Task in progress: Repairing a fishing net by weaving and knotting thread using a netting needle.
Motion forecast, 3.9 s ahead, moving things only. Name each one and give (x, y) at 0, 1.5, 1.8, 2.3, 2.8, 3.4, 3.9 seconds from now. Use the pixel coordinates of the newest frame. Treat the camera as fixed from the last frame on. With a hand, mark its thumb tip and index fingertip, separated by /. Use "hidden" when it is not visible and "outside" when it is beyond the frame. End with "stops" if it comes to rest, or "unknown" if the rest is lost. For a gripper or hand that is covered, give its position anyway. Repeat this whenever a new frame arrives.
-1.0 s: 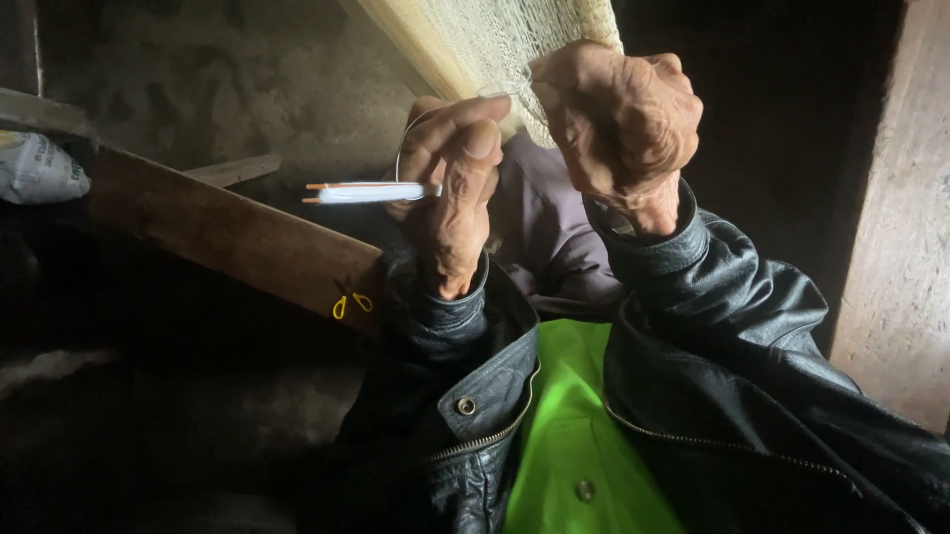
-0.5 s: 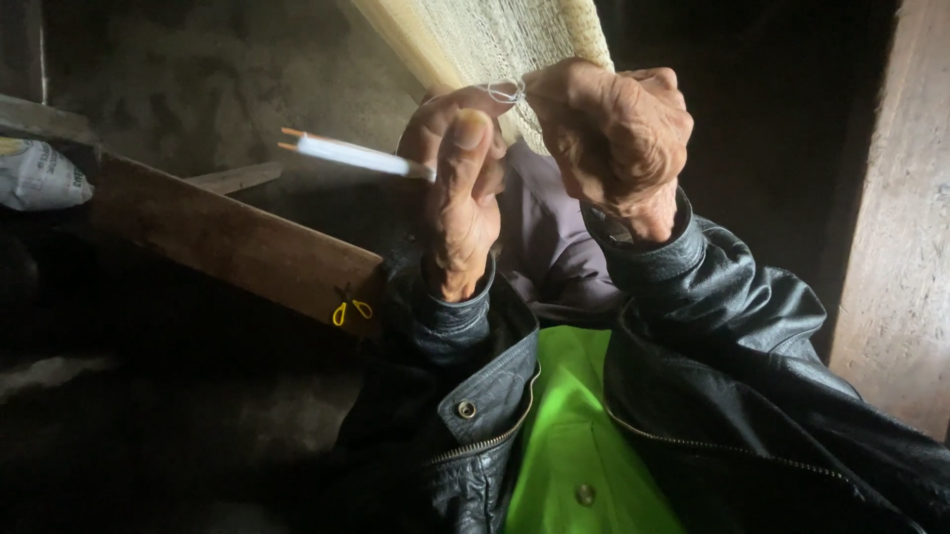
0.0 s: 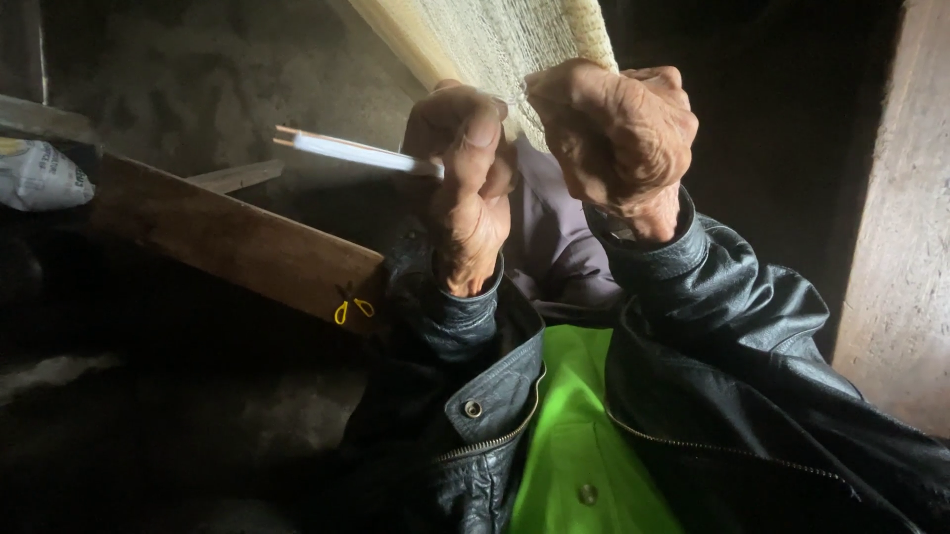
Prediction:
netting needle wound with white thread: (359, 153) (400, 226) (417, 225) (436, 243) (402, 253) (428, 248) (496, 260)
left hand: (490, 123)/(484, 114) (502, 128)/(477, 118) (499, 157)/(498, 123) (508, 160)/(503, 169) (454, 169)/(491, 139) (510, 147)/(510, 168) (478, 166)/(473, 213)

